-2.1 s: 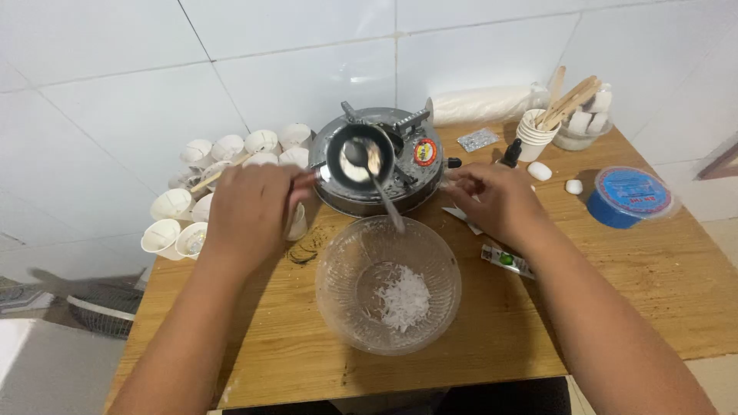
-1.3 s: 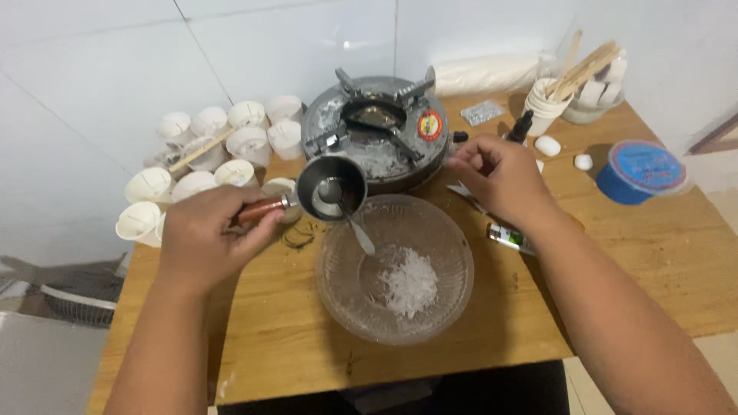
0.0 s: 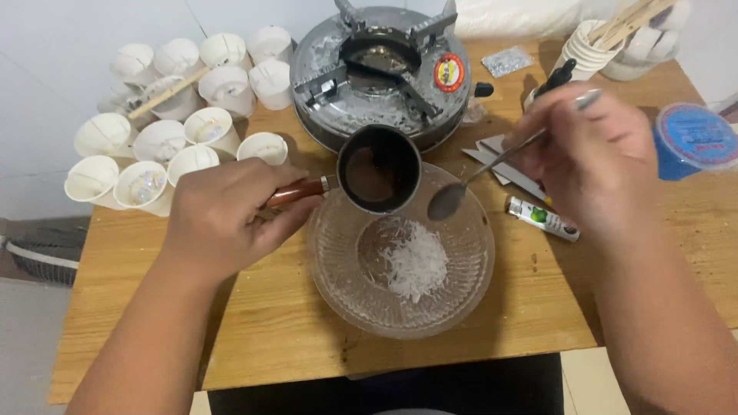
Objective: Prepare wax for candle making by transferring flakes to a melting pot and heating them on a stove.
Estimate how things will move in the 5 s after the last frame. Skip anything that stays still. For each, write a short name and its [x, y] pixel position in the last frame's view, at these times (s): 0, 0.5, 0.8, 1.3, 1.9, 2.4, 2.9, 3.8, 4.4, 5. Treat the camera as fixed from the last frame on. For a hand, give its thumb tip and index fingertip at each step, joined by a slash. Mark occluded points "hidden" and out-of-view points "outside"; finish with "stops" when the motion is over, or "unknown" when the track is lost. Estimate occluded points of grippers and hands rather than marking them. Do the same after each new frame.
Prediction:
small black melting pot with wooden handle: [377, 169] [364, 168] [369, 173] [377, 180] [365, 179] [382, 207] [379, 207] [363, 191] [366, 195] [371, 199]
metal spoon: [507, 154] [446, 176] [449, 191] [440, 221] [462, 197] [444, 166] [441, 165] [412, 214] [423, 236] [453, 202]
left hand: [321, 197]/[306, 182] [305, 198]/[290, 179] [313, 198]/[293, 182] [319, 200]/[299, 184] [308, 204]/[288, 188] [324, 221]/[305, 203] [320, 220]/[302, 201] [311, 214]/[287, 190] [315, 213]/[287, 196] [319, 217]/[294, 197]
right hand: [560, 107]/[532, 123] [484, 135]/[454, 153] [468, 143]/[453, 173] [454, 182]/[492, 202] [492, 143]/[527, 171] [506, 124]/[517, 163] [512, 156]/[510, 161] [441, 188]/[471, 208] [439, 197]/[463, 227] [497, 147]/[506, 178]

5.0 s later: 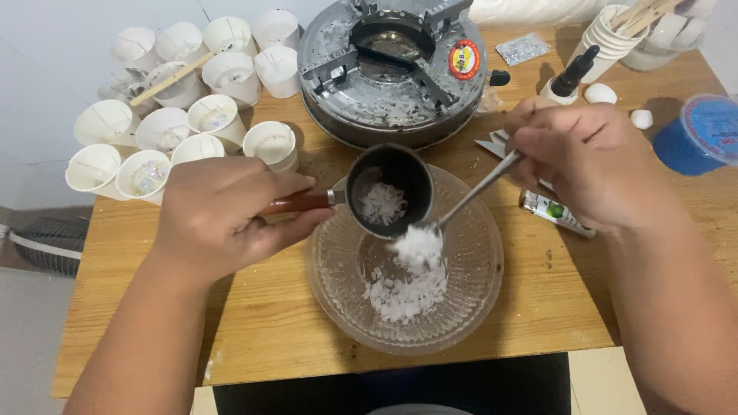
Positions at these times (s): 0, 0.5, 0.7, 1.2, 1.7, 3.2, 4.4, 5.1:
small black melting pot with wooden handle: [387, 191] [393, 205] [393, 202] [392, 201] [382, 186] [326, 190] [322, 195] [322, 195]
metal spoon: [470, 195] [462, 161] [459, 166] [451, 183] [522, 174] [437, 229] stops
round metal stove: [392, 66] [392, 66] [392, 66] [392, 66] [392, 66] [392, 66] [423, 77] [427, 81]
left hand: [333, 210]/[307, 189] [336, 217]/[312, 195] [335, 217]/[315, 191] [336, 215]/[314, 191] [326, 207]/[303, 183] [296, 258]/[278, 221] [355, 97]/[351, 80] [353, 92]/[350, 79]
right hand: [517, 138]/[527, 170] [520, 136]/[527, 141] [523, 174]/[508, 152] [517, 190]/[501, 171] [592, 95]/[580, 127] [508, 102]/[513, 86] [465, 109]/[529, 50] [459, 107]/[511, 59]

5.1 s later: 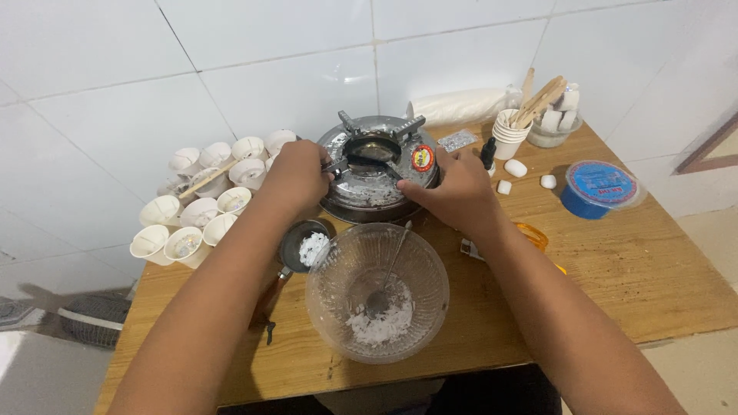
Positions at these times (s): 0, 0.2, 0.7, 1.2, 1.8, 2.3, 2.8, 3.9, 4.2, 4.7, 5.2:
round metal stove: [376, 167] [376, 168] [372, 167] [370, 136] [368, 172] [362, 170] stops
knife with yellow handle: [559, 267] [559, 267] [559, 267] [559, 267] [559, 267] [559, 267] [559, 267] [396, 115] [368, 130] [365, 129] [408, 127]
left hand: [327, 178]/[326, 170] [327, 179]/[328, 171] [325, 184]/[323, 175] [326, 191]/[321, 167] [327, 190]/[323, 182] [300, 190]/[282, 171] [299, 195]/[282, 184] [330, 220]/[323, 185] [328, 214]/[321, 188] [319, 222]/[320, 188] [318, 222]/[321, 186]
right hand: [392, 182]/[433, 150] [393, 183]/[431, 151] [398, 185]/[437, 140] [390, 202]/[448, 127] [407, 183]/[428, 159] [519, 235]/[527, 233] [536, 258]/[538, 220] [433, 107]/[442, 106] [397, 119]/[398, 116] [388, 116]/[395, 109] [453, 106]/[454, 105]

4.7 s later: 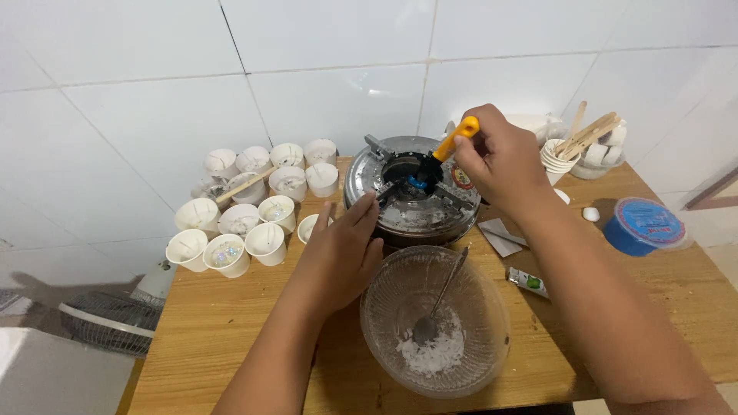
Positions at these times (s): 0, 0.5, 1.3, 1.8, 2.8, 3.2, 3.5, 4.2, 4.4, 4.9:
knife with yellow handle: [443, 152] [477, 152] [506, 151] [475, 147] [361, 190] [358, 190] [356, 191] [362, 189] [370, 188] [382, 192]
white lighter with green print: [529, 282] [529, 282] [529, 282] [529, 282] [529, 282] [529, 282] [542, 272] [526, 170] [513, 180] [535, 170]
small blue piece of solid fuel: [416, 182] [400, 180] [430, 59] [425, 36] [415, 139] [412, 145] [412, 146] [424, 137] [435, 143] [458, 152]
left hand: [381, 241]/[379, 205] [380, 242]/[381, 204] [520, 201]/[495, 171] [488, 184]/[471, 180] [334, 214]/[335, 204] [330, 210]/[332, 203] [331, 211]/[329, 202] [338, 212]/[344, 196] [342, 213]/[348, 194] [349, 213]/[357, 198]
right hand: [459, 139]/[465, 133] [518, 133]/[519, 132] [534, 199]/[516, 199] [482, 221]/[465, 217] [528, 196]/[532, 209] [544, 294]/[569, 272] [535, 287]/[548, 272] [517, 170]/[513, 168] [520, 173]/[485, 184] [543, 155]/[513, 179]

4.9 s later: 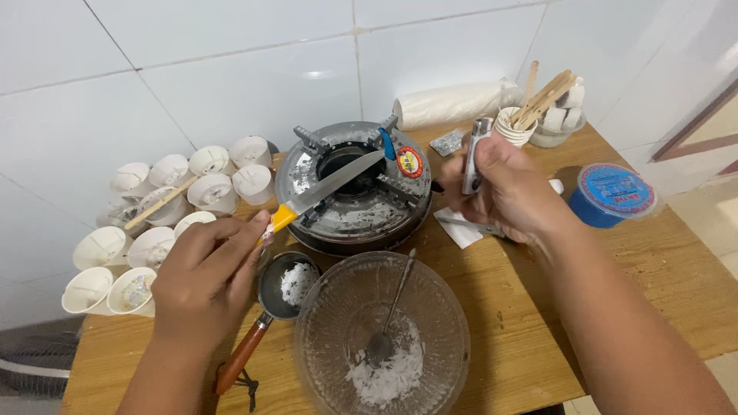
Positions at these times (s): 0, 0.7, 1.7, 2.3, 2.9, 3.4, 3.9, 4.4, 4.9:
knife with yellow handle: [294, 207] [294, 205] [303, 213] [279, 214] [286, 220] [287, 219] [254, 194] [293, 178] [494, 162]
white lighter with green print: [475, 157] [462, 189] [452, 182] [506, 155] [504, 155] [506, 154] [475, 210] [479, 253] [479, 253]
small blue piece of solid fuel: [387, 144] [380, 125] [387, 126] [344, 158] [348, 169] [370, 182] stops
left hand: [260, 237]/[264, 219] [262, 242]/[263, 222] [271, 243]/[280, 225] [256, 239]/[255, 224] [264, 240]/[261, 232] [269, 241]/[267, 227] [225, 238]/[217, 232] [299, 246]/[294, 223] [456, 320]/[428, 227]
right hand: [482, 139]/[455, 168] [461, 153]/[462, 204] [475, 137]/[458, 204] [533, 112]/[498, 165] [528, 112]/[490, 163] [529, 114]/[493, 162] [482, 219]/[499, 230] [438, 217]/[437, 195] [506, 176]/[522, 178]

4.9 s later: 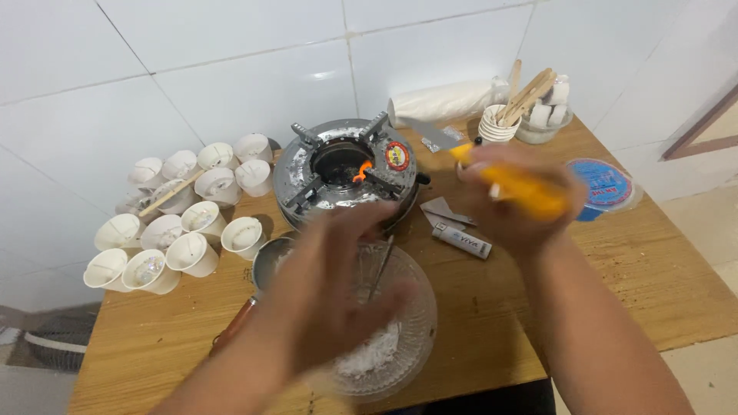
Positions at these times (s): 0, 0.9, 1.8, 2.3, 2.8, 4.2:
small black melting pot with wooden handle: [272, 264] [281, 268] [280, 101] [304, 155] [311, 156] [310, 159]
knife with yellow handle: [467, 154] [484, 153] [459, 209] [467, 212] stops
left hand: [408, 289]/[386, 208] [237, 336]/[221, 334] [220, 172]/[215, 167] [255, 206]/[245, 202] [262, 216]/[251, 209] [258, 221]/[246, 202]
right hand: [467, 165]/[479, 167] [487, 145]/[488, 146] [457, 225]/[451, 222] [426, 186]/[427, 174] [424, 185]/[422, 183] [435, 180]/[428, 182]

